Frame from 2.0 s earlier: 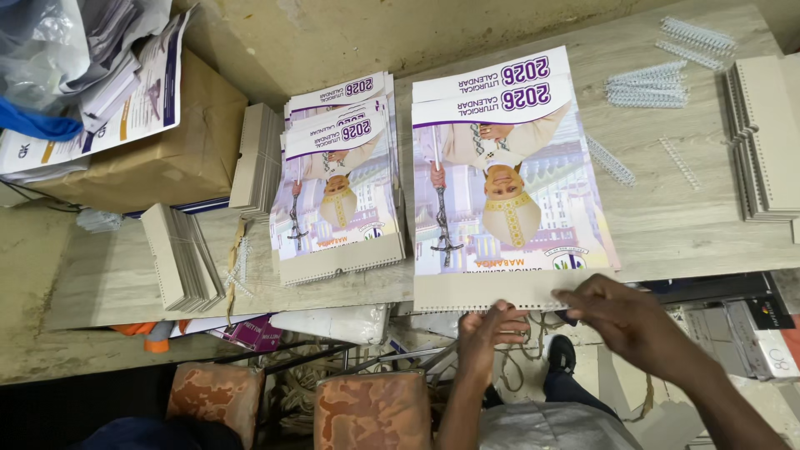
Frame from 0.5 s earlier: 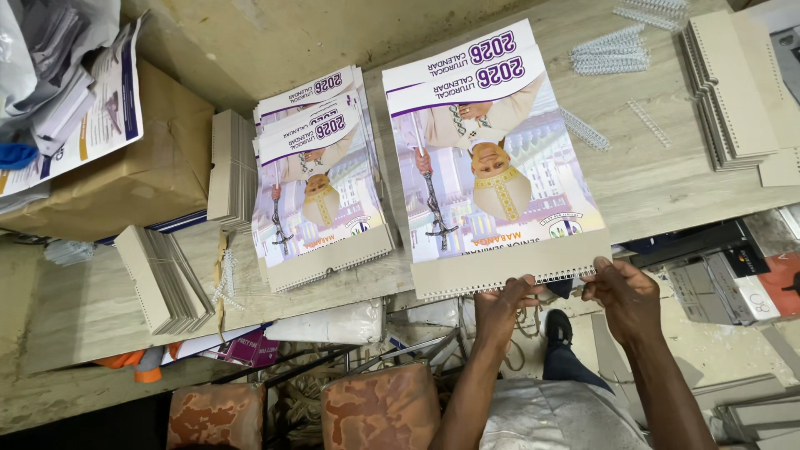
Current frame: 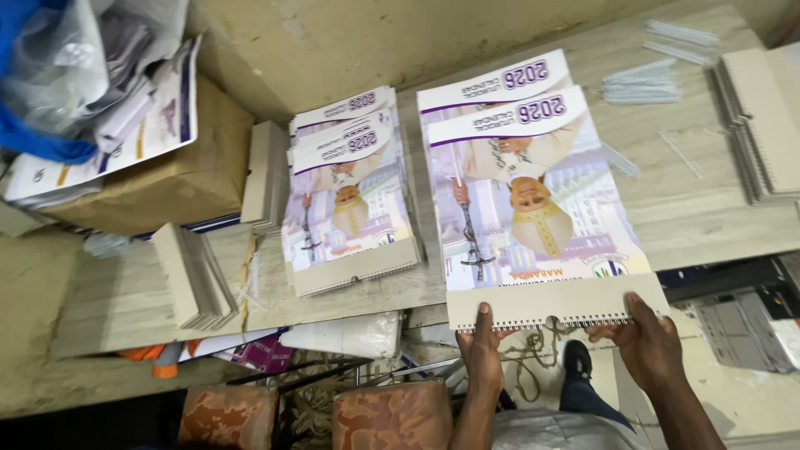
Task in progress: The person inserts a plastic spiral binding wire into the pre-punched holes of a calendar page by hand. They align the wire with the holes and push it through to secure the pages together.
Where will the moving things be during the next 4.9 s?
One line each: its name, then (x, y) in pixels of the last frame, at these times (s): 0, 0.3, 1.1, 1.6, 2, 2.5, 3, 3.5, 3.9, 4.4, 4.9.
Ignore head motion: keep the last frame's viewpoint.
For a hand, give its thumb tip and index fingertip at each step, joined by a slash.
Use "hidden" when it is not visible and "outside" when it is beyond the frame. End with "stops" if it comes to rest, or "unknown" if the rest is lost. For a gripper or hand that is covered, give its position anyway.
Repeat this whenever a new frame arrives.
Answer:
2026 calendar with cardboard strip: (535, 210) (415, 222) (344, 207) stops
2026 calendar page set: (492, 85) (492, 85) (492, 85) (492, 85) (492, 85) (492, 85) (516, 166) (510, 166) (512, 162) (516, 156) (524, 140)
white spiral binding wire: (598, 320) (457, 311) (383, 267) stops
left hand: (485, 320)/(488, 328) (349, 310)/(358, 328) (502, 297)/(497, 259) (496, 276)/(497, 263) (495, 273)/(497, 257) (502, 275)/(504, 256) (498, 265)/(504, 261) (496, 268)/(503, 254) (500, 268)/(500, 251) (463, 240)/(464, 234) (425, 191)/(380, 191)
right hand: (631, 305)/(611, 328) (479, 302)/(462, 331) (419, 335)/(433, 315) (523, 301)/(510, 310) (523, 277)/(515, 285) (523, 266)/(519, 288) (522, 272)/(517, 285) (519, 265)/(520, 286) (517, 255)/(519, 286) (625, 207)/(569, 233) (589, 127)/(584, 121)

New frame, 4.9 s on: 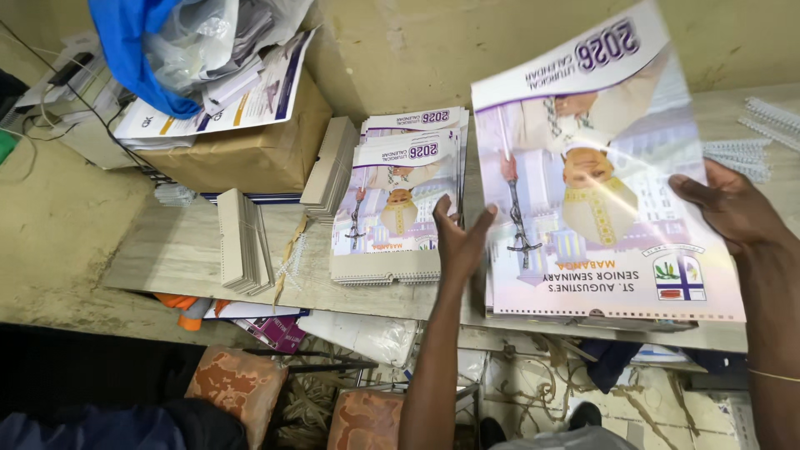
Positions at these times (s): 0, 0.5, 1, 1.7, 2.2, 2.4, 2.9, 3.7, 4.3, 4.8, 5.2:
2026 calendar page set: (595, 188) (636, 163) (622, 172) (589, 252) (595, 250) (592, 250) (596, 248) (588, 243) stops
punched cardboard strip: outside outside outside outside outside outside outside (631, 337) (605, 330) stops
left hand: (495, 214)/(446, 205) (541, 216)/(522, 198) (527, 245)/(521, 239) (498, 350)/(496, 360) (503, 347)/(501, 358) (500, 347)/(496, 359) (503, 343)/(488, 363) (508, 345)/(510, 356) (488, 338)/(494, 351) (494, 342)/(500, 342) (490, 347)/(495, 345)
right hand: (674, 188)/(669, 181) (714, 230)/(709, 230) (707, 245)/(697, 228) outside outside outside outside (754, 374)/(721, 354) (731, 358)/(713, 346) (723, 353)/(703, 342) (752, 230)/(776, 223)

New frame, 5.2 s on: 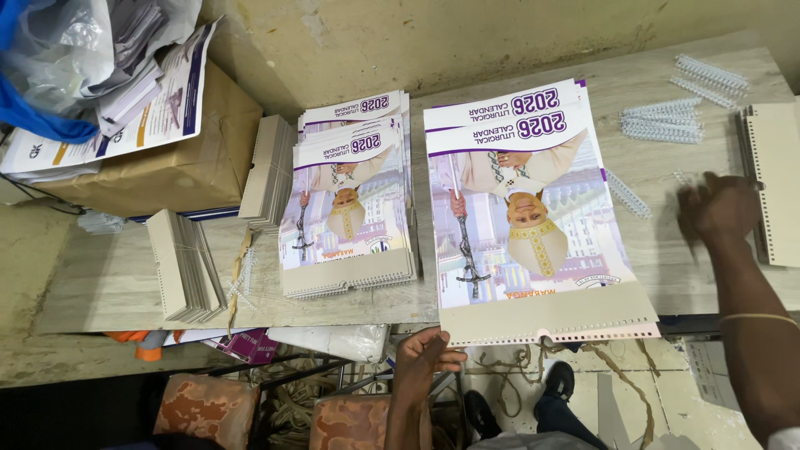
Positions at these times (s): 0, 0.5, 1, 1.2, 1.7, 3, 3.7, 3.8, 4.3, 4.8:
white spiral binding wire: (685, 185) (497, 328) (475, 340) (481, 340) (495, 335) (488, 335) (479, 338) stops
white spiral binding wire: (628, 194) (628, 194) (628, 194) (628, 194) (628, 194) (628, 194) (662, 188) (646, 182) (646, 169) hidden
left hand: (447, 342)/(454, 336) (452, 339)/(456, 343) (452, 339)/(459, 339) (464, 347)/(460, 332) (459, 343)/(460, 333) (469, 332)/(483, 344) (472, 337)/(472, 350) (472, 338)/(477, 350) (474, 335)/(487, 350) (536, 334)/(545, 350)
right hand: (683, 188)/(703, 178) (509, 352)/(489, 338) (503, 352)/(472, 347) (480, 375)/(485, 362) (513, 348)/(513, 354) (663, 240)/(648, 279) (662, 188)/(662, 181) (676, 189)/(680, 196) (628, 179)/(646, 177) (619, 282)/(594, 273)

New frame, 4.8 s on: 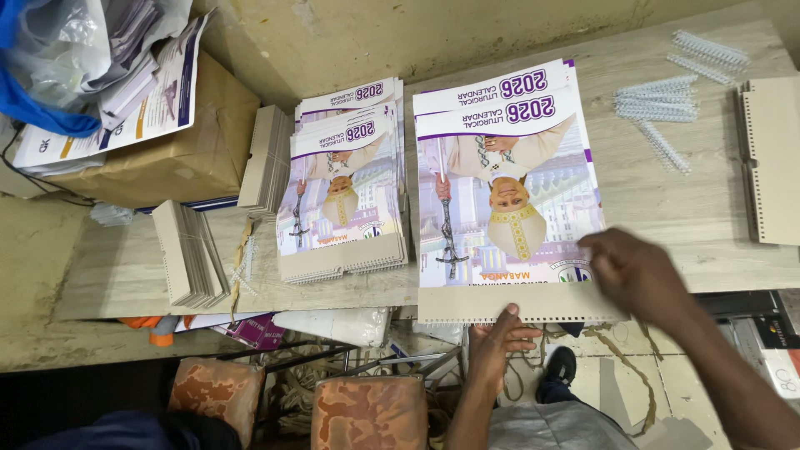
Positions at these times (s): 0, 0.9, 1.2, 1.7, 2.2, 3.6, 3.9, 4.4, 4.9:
2026 calendar page set: (512, 209) (506, 213) (508, 212) (514, 211) (517, 211) (378, 228) (319, 210) (328, 201) (328, 201)
punched cardboard strip: (522, 301) (491, 303) (521, 300) (526, 299) (519, 300) (377, 293) (327, 265) (329, 255) (329, 255)
white spiral binding wire: (465, 321) (455, 323) (461, 323) (469, 320) (464, 318) (320, 308) (286, 287) (298, 276) (298, 276)
white spiral binding wire: hidden hidden (560, 315) (582, 319) (571, 322) (415, 310) (359, 271) (363, 265) (363, 265)
left hand: (519, 313)/(531, 329) (512, 308)/(531, 331) (512, 306)/(533, 329) (540, 330)/(538, 334) (530, 327)/(535, 333) (325, 301)/(324, 315) (291, 278)/(297, 287) (453, 294)/(441, 260) (482, 293)/(471, 284)
right hand: (602, 262)/(579, 254) (533, 287)/(499, 274) (566, 335)/(540, 323) (543, 361)/(553, 393) (616, 326)/(611, 318) (432, 314)/(423, 343) (360, 267)/(373, 276) (383, 315)/(405, 297) (472, 359)/(464, 364)

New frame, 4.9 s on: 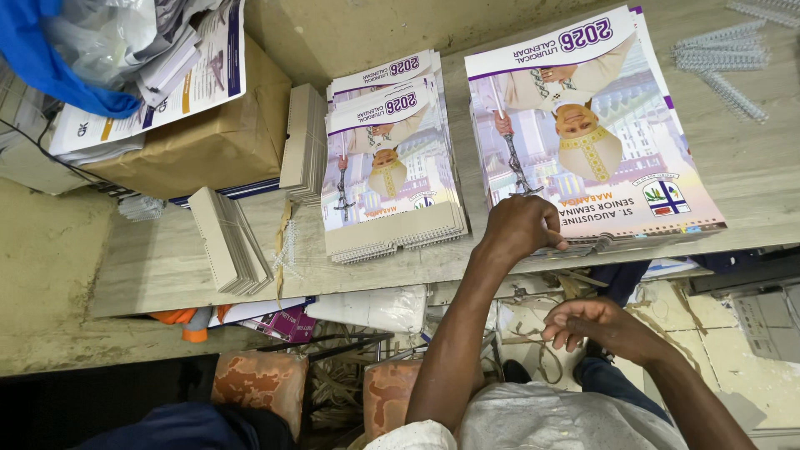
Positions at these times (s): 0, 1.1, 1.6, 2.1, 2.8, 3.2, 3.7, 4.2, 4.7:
2026 calendar page set: (582, 138) (583, 131) (583, 131) (582, 130) (582, 130) (582, 129) (579, 126) (582, 134) (595, 173)
left hand: (567, 256)/(554, 246) (566, 243)/(555, 235) (566, 239)/(554, 236) (564, 238)/(553, 237) (568, 243)/(553, 233) (566, 237)/(554, 236) (538, 218)/(539, 218) (575, 265)/(554, 250) (524, 287)/(535, 312)
right hand: (559, 326)/(546, 333) (626, 229)/(620, 218) (591, 233)/(617, 215) (579, 238)/(610, 212) (581, 240)/(611, 221) (581, 239)/(604, 224) (625, 233)/(618, 233) (730, 91)/(650, 150) (706, 215)/(684, 196)

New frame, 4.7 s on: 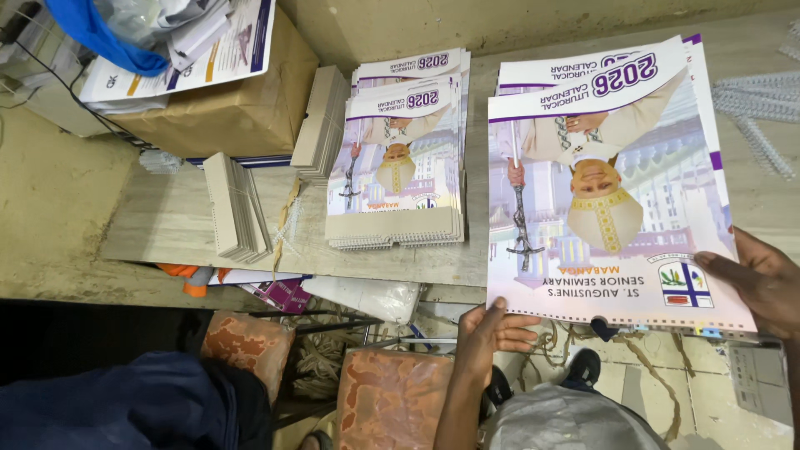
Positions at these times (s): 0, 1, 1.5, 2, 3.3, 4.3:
2026 calendar page set: (602, 200) (600, 219) (631, 265) (690, 57) (639, 129) (583, 208)
left hand: (505, 304)/(513, 329) (514, 329)/(527, 348) (517, 311)/(520, 328) (538, 126)/(546, 152) (532, 235)/(528, 237) (502, 316)/(508, 324)
right hand: (703, 263)/(686, 240) (710, 362)/(688, 392) (733, 338)/(708, 352) outside (735, 170)/(735, 183) unknown

